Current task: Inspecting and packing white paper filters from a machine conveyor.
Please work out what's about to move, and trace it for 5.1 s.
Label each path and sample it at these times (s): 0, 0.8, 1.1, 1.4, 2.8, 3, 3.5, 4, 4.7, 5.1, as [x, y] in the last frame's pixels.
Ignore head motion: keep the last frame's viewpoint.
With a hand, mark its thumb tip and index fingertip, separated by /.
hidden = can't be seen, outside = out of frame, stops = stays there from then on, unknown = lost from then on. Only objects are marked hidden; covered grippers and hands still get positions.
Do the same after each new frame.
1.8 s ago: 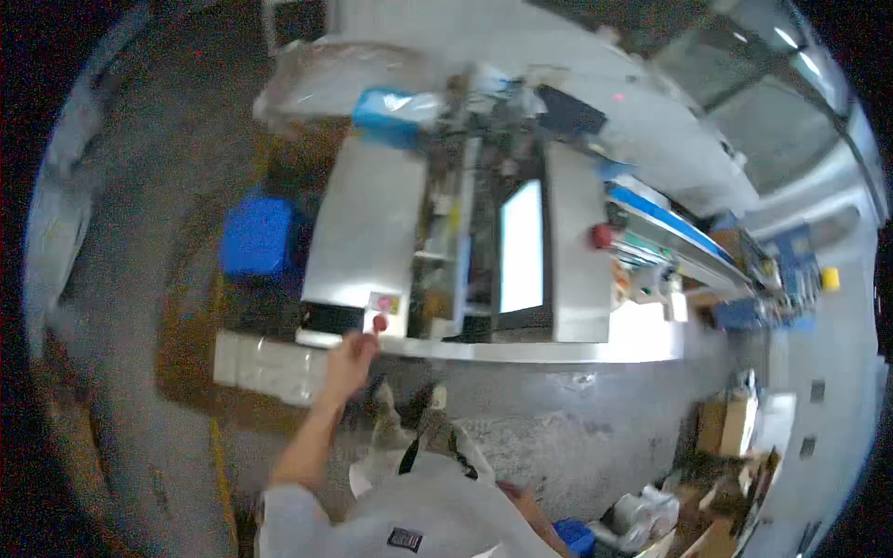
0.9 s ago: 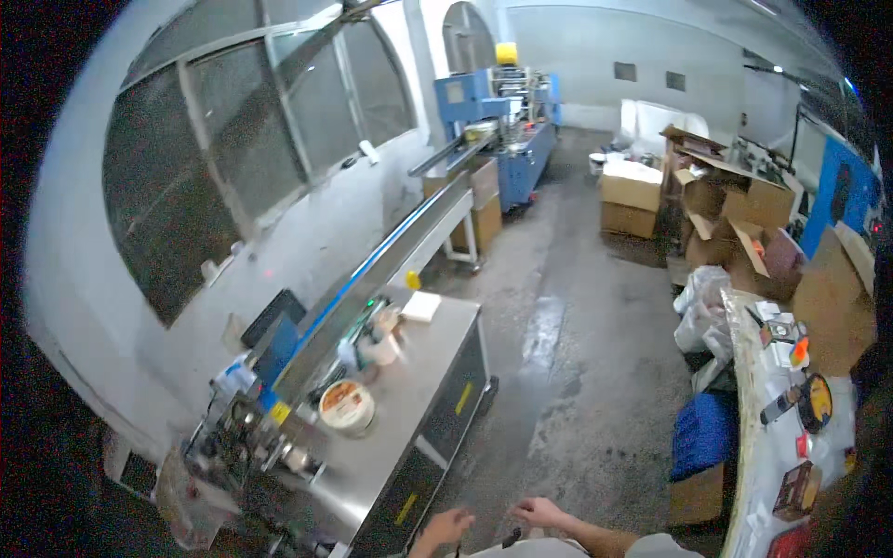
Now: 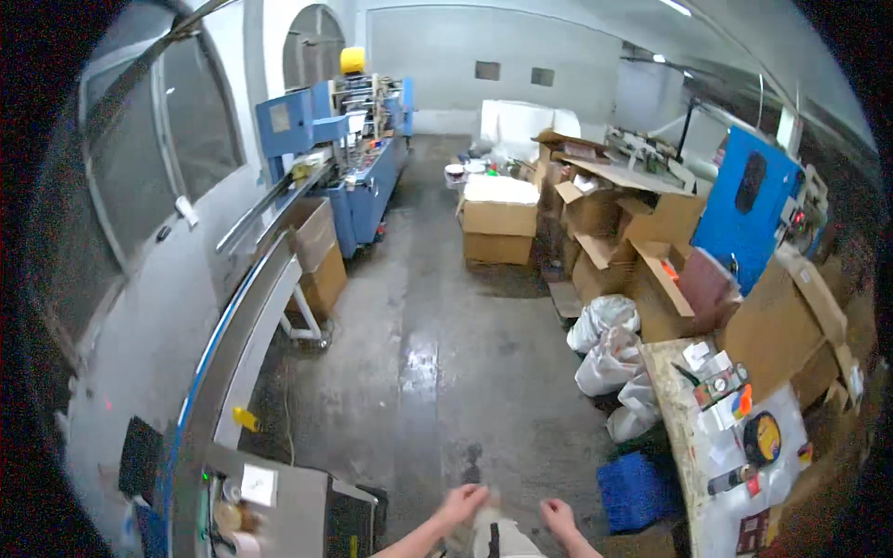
pale jar with silver foil top: hidden hidden [324, 163] [324, 163] [324, 163] [324, 163] [324, 163] [324, 163] [331, 150] [366, 163]
left hand: [491, 489]/[492, 492] [434, 328]/[436, 335] [430, 268]/[432, 274] [422, 239]/[424, 246] [340, 173]/[335, 179] [325, 169]/[319, 177] [311, 171]/[303, 178] [313, 176]/[306, 183] [320, 170]/[318, 177] [330, 155]/[325, 161]
right hand: [550, 507]/[550, 505] [531, 400]/[540, 401] [532, 362]/[536, 368] [504, 305]/[508, 310] [419, 212]/[420, 214] [402, 213]/[404, 215] [385, 199]/[386, 201] [330, 164]/[324, 161] [337, 150]/[331, 144] [367, 159]/[369, 160]

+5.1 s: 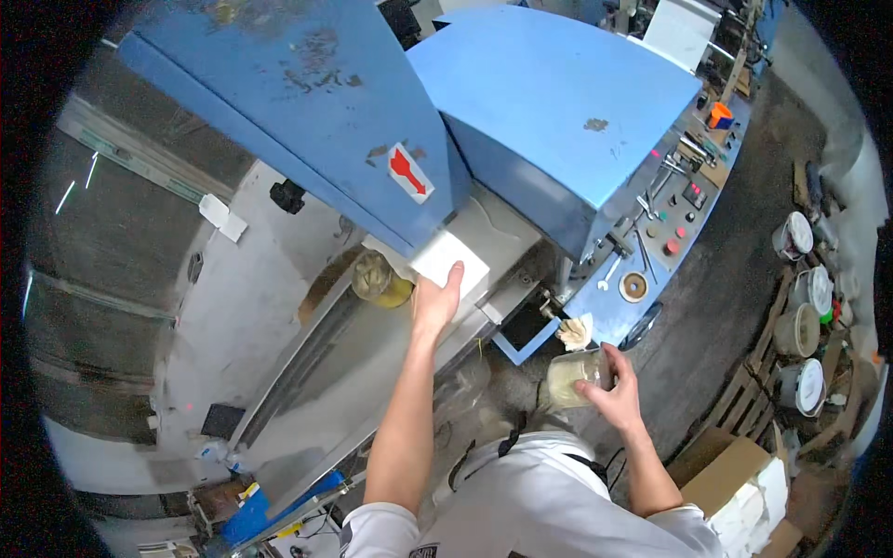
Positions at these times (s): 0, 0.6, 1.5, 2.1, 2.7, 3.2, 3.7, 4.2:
stack of white paper sheets: [449, 264] [445, 264] [337, 395] [295, 399] [333, 417] [311, 393] [279, 394] [279, 398]
pale jar with silver foil top: [576, 378] [552, 383] [450, 293] [457, 291] stops
left hand: [461, 262]/[448, 259] [459, 270]/[443, 284] [338, 402]/[330, 388] [313, 422]/[293, 394] [329, 413]/[329, 393] [326, 416]/[310, 393] [302, 431]/[268, 401] [283, 439]/[263, 407]
right hand: [583, 387]/[608, 347] [555, 395]/[578, 349] [436, 313]/[428, 274] [320, 411]/[327, 370] [328, 401]/[344, 391] [333, 410]/[336, 395] [319, 414]/[320, 378] [327, 409]/[326, 379]

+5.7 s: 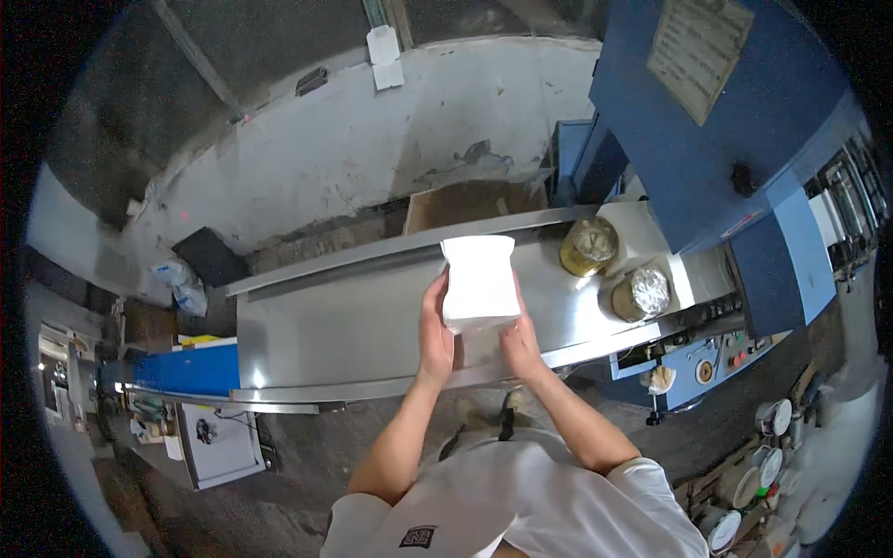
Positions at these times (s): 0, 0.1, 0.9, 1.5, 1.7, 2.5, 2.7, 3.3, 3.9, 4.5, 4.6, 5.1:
stack of white paper sheets: [480, 282] [477, 289] [442, 252] [450, 279] [460, 294] [461, 292] [458, 293] [445, 284] [430, 286] [448, 316] [448, 312] [473, 316]
left hand: [433, 311]/[444, 276] [426, 304]/[449, 281] [405, 255]/[432, 236] [421, 274]/[441, 266] [433, 282]/[444, 280] [436, 306]/[444, 289] [433, 307]/[442, 288] [464, 334]/[430, 278] [456, 343]/[407, 271] [427, 308]/[433, 320] [420, 306]/[431, 320] [451, 321]/[424, 298]
right hand: [511, 321]/[513, 278] [514, 315]/[511, 286] [477, 241]/[462, 237] [480, 262]/[463, 262] [485, 274]/[476, 275] [498, 273]/[481, 275] [496, 273]/[478, 275] [483, 296]/[492, 261] [473, 317]/[486, 249] [456, 313]/[465, 296] [461, 308]/[469, 296] [487, 288]/[469, 292]

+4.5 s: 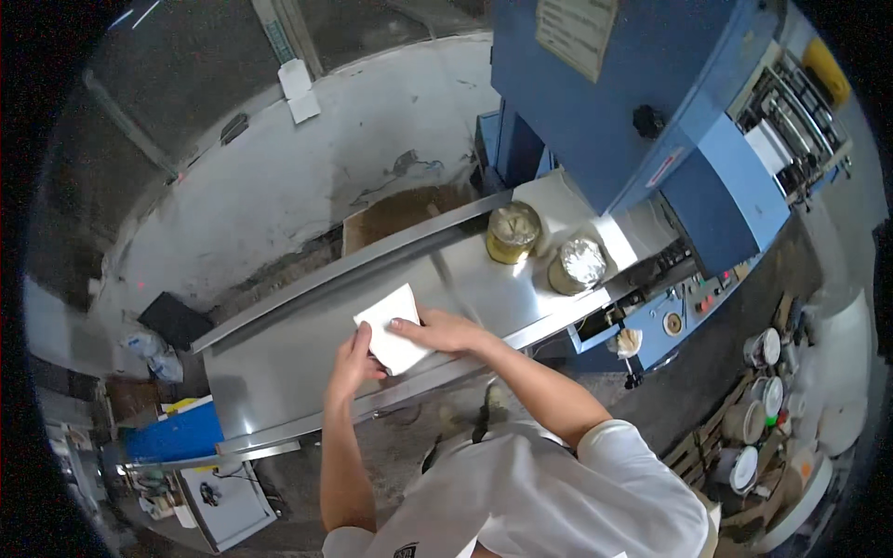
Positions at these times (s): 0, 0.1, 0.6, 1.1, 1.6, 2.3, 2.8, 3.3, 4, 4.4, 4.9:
stack of white paper sheets: [393, 329] [394, 325] [419, 325] [445, 334] [439, 327] [448, 335] [449, 348] [445, 340] [415, 324] [411, 326] [398, 315]
left hand: [372, 326]/[383, 337] [367, 326]/[383, 337] [398, 333]/[369, 317] [454, 362]/[391, 300] [454, 361]/[374, 309] [450, 360]/[384, 303] [455, 375]/[396, 297] [447, 357]/[387, 282] [378, 315]/[379, 316] [382, 304]/[389, 306] [360, 315]/[384, 294]
right hand: [397, 324]/[407, 307] [401, 318]/[411, 305] [424, 294]/[412, 303] [502, 335]/[445, 300] [502, 371]/[461, 284] [504, 366]/[479, 276] [474, 341]/[469, 308] [492, 319]/[456, 305] [429, 297]/[432, 309] [417, 299]/[431, 296] [409, 322]/[421, 282]

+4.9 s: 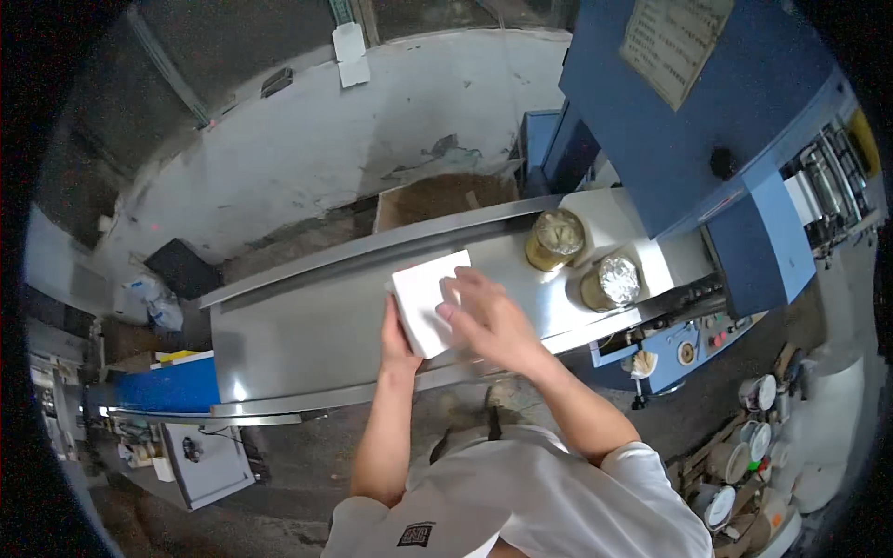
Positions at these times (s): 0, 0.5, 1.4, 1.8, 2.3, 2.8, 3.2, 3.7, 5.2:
stack of white paper sheets: [434, 301] [469, 338] [446, 375] [446, 342] [386, 333] [319, 403] [281, 461] [218, 516] [149, 547]
left hand: [390, 295]/[418, 276] [422, 345]/[436, 301] [431, 385]/[420, 328] [384, 352]/[403, 329] [325, 370]/[369, 335] [273, 440]/[295, 386] [261, 485]/[271, 453] [221, 542]/[227, 524] [154, 557]/[158, 548]
right hand: [450, 312]/[466, 271] [491, 323]/[505, 275] [481, 383]/[495, 287] [473, 335]/[482, 309] [423, 369]/[406, 342] [367, 466]/[324, 433] [276, 450]/[285, 416] [209, 510]/[212, 483] [148, 545]/[146, 550]

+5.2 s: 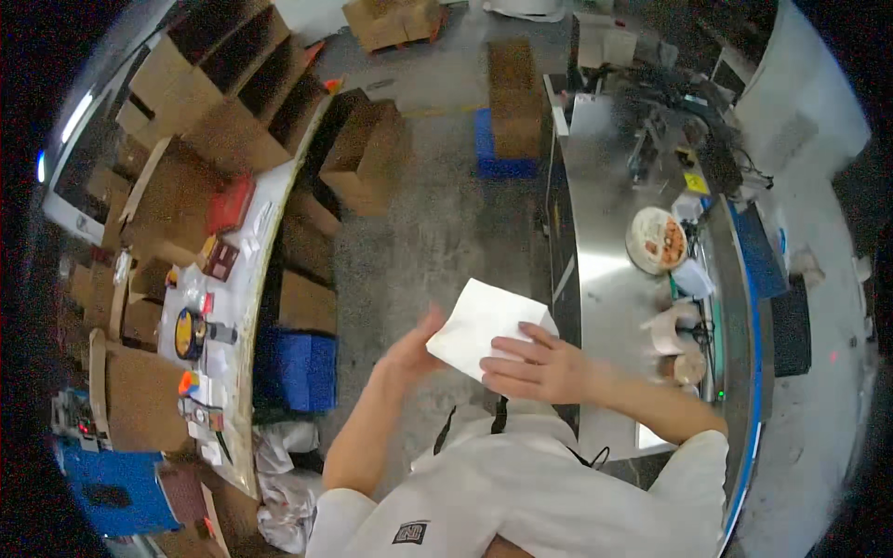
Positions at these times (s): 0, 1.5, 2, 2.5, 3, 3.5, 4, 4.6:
stack of white paper sheets: [488, 331] [531, 76] [543, 96] [531, 107] [533, 103] [533, 108] [535, 105] [534, 87]
left hand: [437, 306]/[474, 320] [520, 73]/[533, 67] [547, 56]/[553, 61] [587, 37]/[594, 42] [588, 36]/[595, 40] [585, 34]/[592, 38] [578, 42]/[585, 47] [536, 72]/[555, 91]
right hand: [518, 381]/[496, 377] [527, 87]/[558, 86] [539, 91]/[564, 107] [531, 99]/[548, 118] [534, 96]/[552, 114] [533, 100]/[552, 120] [532, 95]/[552, 116] [530, 84]/[546, 108]

